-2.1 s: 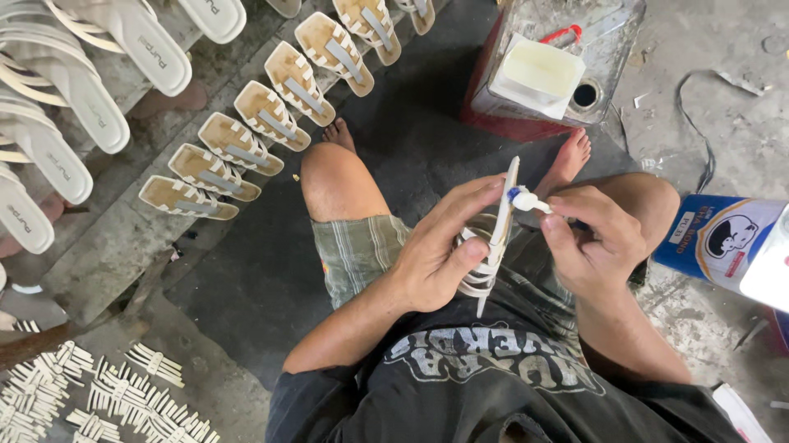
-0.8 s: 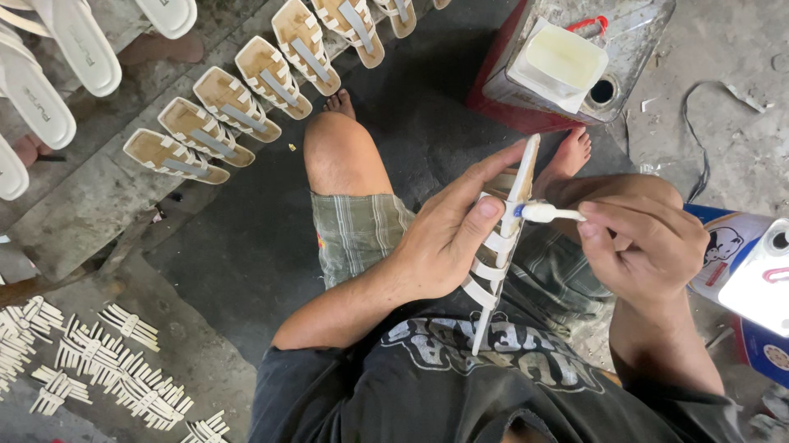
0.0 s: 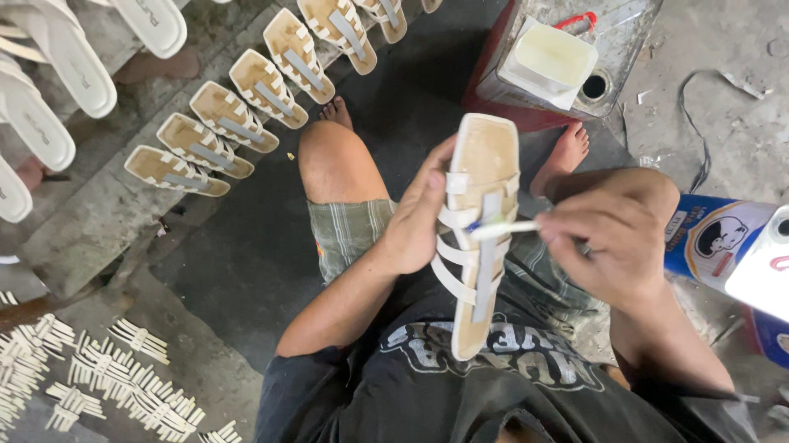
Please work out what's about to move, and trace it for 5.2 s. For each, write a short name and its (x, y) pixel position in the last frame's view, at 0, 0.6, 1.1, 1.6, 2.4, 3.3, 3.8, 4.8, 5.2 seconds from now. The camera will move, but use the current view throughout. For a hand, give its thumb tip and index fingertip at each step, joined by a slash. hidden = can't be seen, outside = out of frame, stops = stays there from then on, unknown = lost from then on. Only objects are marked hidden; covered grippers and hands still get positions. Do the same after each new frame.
white strappy sandal: (481, 234) (454, 215) (455, 222) (488, 230) (495, 238) (494, 237) (492, 237) (461, 217) (489, 223)
white and blue toothbrush: (528, 226) (565, 159) (601, 70) (527, 199) (538, 199) (546, 207) (531, 184) (621, 100) (532, 207)
left hand: (441, 175)/(476, 138) (406, 146)/(472, 151) (426, 176)/(440, 150) (462, 194)/(462, 148) (475, 208)/(472, 153) (476, 204)/(473, 149) (459, 203)/(461, 145) (453, 218)/(429, 144) (487, 231)/(454, 143)
right hand: (547, 218)/(555, 217) (574, 168)/(574, 155) (614, 83)/(601, 73) (538, 204)/(536, 195) (552, 195)/(554, 192) (558, 204)/(562, 205) (544, 189)/(546, 180) (627, 101)/(627, 96) (543, 211)/(545, 200)

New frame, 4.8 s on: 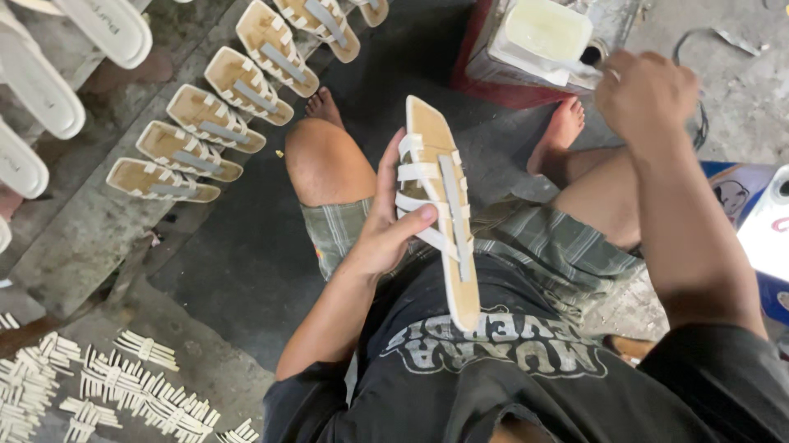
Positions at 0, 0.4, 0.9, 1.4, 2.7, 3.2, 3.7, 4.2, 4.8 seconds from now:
white strappy sandal: (443, 209) (471, 214) (463, 209) (451, 200) (436, 178) (451, 171) (433, 164) (440, 165) (438, 160)
white and blue toothbrush: (598, 73) (514, 193) (519, 205) (522, 220) (603, 91) (515, 200) (519, 220) (528, 224) (526, 220)
left hand: (434, 211)/(404, 136) (469, 222)/(428, 133) (462, 225)/(415, 131) (454, 215)/(394, 131) (436, 210)/(388, 127) (465, 235)/(394, 129) (456, 221)/(373, 128) (461, 224)/(383, 125) (460, 219)/(376, 124)
right hand: (605, 74)/(604, 69) (526, 196)/(526, 185) (528, 201)/(531, 195) (530, 214)/(534, 209) (612, 94)/(604, 88) (527, 199)/(528, 192) (525, 218)/(531, 212) (541, 218)/(541, 210) (537, 216)/(542, 212)

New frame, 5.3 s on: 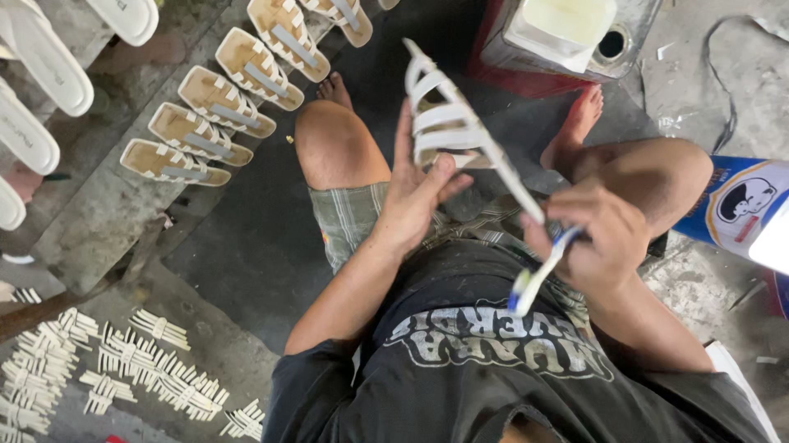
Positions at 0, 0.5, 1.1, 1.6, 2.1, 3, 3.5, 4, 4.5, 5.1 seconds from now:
white strappy sandal: (471, 133) (480, 134) (446, 137) (474, 126) (474, 126) (498, 195) (510, 196) (496, 189) (486, 183) (485, 183)
white and blue toothbrush: (547, 265) (584, 76) (623, 75) (517, 191) (513, 207) (535, 142) (557, 150) (550, 158) (540, 184) (536, 191)
left hand: (459, 163)/(400, 99) (489, 172)/(455, 110) (460, 173)/(427, 135) (478, 183)/(464, 180) (473, 169)/(464, 156) (491, 228)/(486, 151) (504, 208)/(503, 125) (487, 188)/(489, 108) (472, 178)/(473, 101) (474, 175)/(472, 102)
right hand: (527, 218)/(553, 207) (591, 95)/(601, 81) (634, 77)/(622, 62) (525, 200)/(520, 185) (520, 210)/(523, 198) (542, 148)/(545, 136) (566, 152)/(572, 142) (562, 151)/(571, 152) (552, 170)/(557, 172) (544, 182)/(550, 181)

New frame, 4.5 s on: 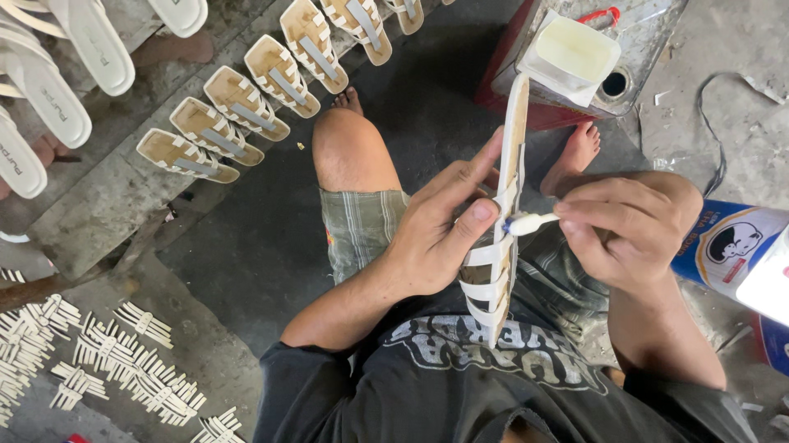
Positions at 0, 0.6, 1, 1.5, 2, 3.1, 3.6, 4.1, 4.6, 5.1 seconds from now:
white strappy sandal: (504, 212) (503, 211) (492, 215) (461, 206) (486, 191) (489, 194) (483, 186) stops
white and blue toothbrush: (552, 217) (547, 223) (636, 162) (600, 68) (549, 206) (539, 219) (539, 239) (539, 241) (546, 254) (552, 247)
left hand: (492, 206)/(496, 137) (494, 203)/(495, 138) (460, 175)/(488, 144) (427, 184)/(462, 166) (474, 214)/(463, 141) (485, 227)/(470, 144) (477, 212)/(458, 138) (478, 217)/(461, 141) stops
right hand: (563, 205)/(569, 206) (555, 215)/(561, 214) (629, 173)/(629, 163) (611, 83)/(603, 70) (557, 213)/(558, 201) (545, 220)/(550, 212) (546, 239)/(551, 231) (548, 238)/(552, 233) (552, 248)/(558, 241) (557, 242)/(561, 237)

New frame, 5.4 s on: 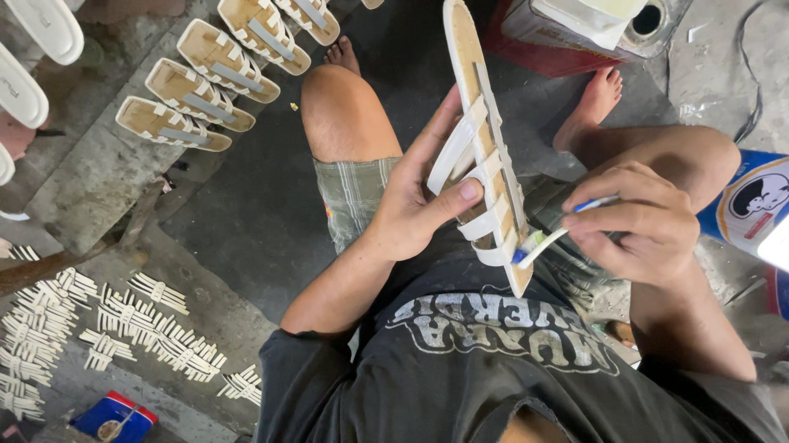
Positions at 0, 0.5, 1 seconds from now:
white strappy sandal: (486, 148) (466, 147) (460, 143)
white and blue toothbrush: (561, 230) (550, 186) (578, 94)
left hand: (479, 186)/(455, 98) (468, 214)/(429, 110) (485, 209)/(424, 95)
right hand: (571, 223)/(574, 216) (557, 194)/(560, 182) (566, 124)/(540, 102)

